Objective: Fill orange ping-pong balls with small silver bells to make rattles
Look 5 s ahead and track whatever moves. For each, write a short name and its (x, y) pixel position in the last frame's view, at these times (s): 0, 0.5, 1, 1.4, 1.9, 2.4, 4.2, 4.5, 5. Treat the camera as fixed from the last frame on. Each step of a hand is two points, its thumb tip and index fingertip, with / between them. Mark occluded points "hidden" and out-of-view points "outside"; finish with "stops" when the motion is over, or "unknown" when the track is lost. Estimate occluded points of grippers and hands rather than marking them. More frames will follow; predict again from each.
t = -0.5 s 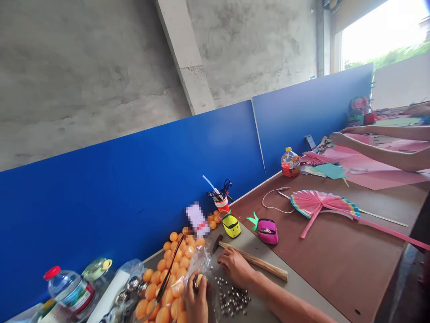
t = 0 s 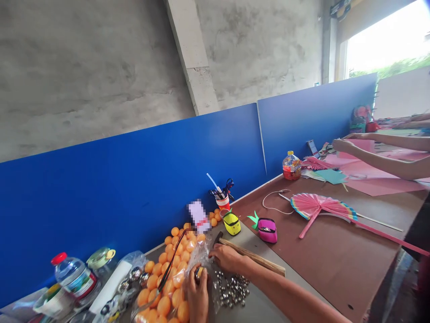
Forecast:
small silver bell: hidden hidden (209, 249) (205, 261) (203, 266) (204, 267) hidden hidden hidden
right hand: (218, 258)/(209, 260) (216, 264)/(210, 269) (210, 252)/(209, 249) (207, 265)/(205, 262) (207, 270)/(204, 269) (209, 270)/(206, 268) (213, 262)/(211, 261) (222, 263)/(214, 266) (219, 268)/(214, 270)

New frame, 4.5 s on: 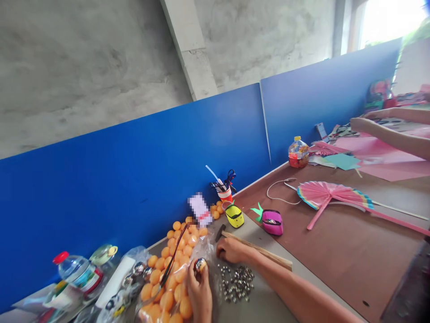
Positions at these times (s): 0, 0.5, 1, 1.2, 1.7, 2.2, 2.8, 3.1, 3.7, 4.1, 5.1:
small silver bell: hidden hidden hidden hidden hidden hidden hidden hidden hidden (215, 252) (205, 260)
left hand: (203, 264)/(197, 259) (204, 264)/(198, 259) (206, 263)/(200, 259) (207, 263)/(200, 258) (209, 267)/(201, 260) (212, 267)/(204, 261) (201, 264)/(196, 256) (203, 263)/(198, 258) (203, 264)/(198, 259) (202, 263)/(197, 259) (207, 263)/(200, 258)
right hand: (224, 256)/(216, 260) (221, 261)/(217, 264) (210, 259)/(208, 255) (210, 261)/(209, 257) (210, 264)/(209, 263) (211, 265)/(211, 263) (224, 260)/(219, 262) (223, 270)/(218, 274) (224, 268)/(219, 273) (217, 253)/(215, 256) (209, 264)/(207, 263)

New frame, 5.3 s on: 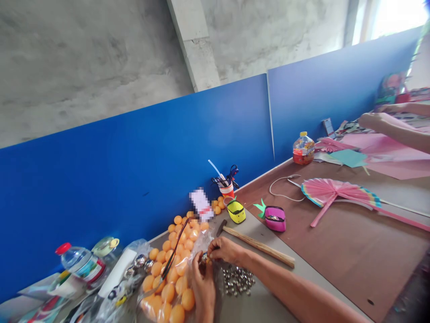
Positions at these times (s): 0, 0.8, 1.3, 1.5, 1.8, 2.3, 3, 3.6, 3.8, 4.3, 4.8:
small silver bell: hidden hidden hidden hidden hidden (216, 242) (207, 253) stops
right hand: (211, 258)/(209, 258) (213, 259)/(211, 256) (212, 254)/(212, 253) (222, 249)/(221, 249) (228, 258)/(222, 257) (218, 243)/(217, 242) (210, 257)/(209, 255) (211, 259)/(210, 258) (211, 258)/(212, 255) (211, 258)/(207, 255) (211, 259)/(211, 260)

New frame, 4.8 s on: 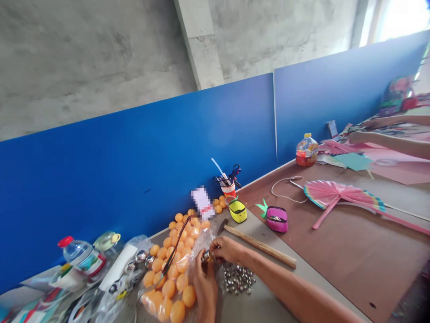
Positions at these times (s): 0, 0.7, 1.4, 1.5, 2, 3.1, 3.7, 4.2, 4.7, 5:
small silver bell: hidden hidden hidden (218, 240) (211, 247) (209, 252) (210, 253) (210, 252) hidden hidden
right hand: (212, 257)/(212, 258) (212, 251)/(212, 249) (227, 254)/(224, 256) (225, 247)/(223, 248) (212, 250)/(213, 247) (211, 255)/(212, 250) (212, 256)/(212, 253) (212, 252)/(214, 249) (230, 259)/(225, 260) (233, 264)/(226, 267)

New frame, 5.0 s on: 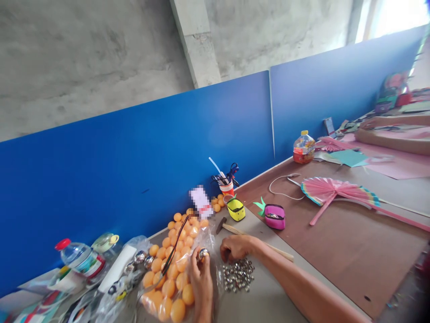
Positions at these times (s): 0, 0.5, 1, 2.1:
small silver bell: hidden (218, 240) (213, 244) (209, 252)
right hand: (232, 262)/(225, 265) (219, 242)/(220, 243) (214, 248)/(214, 244) (211, 256)/(211, 253)

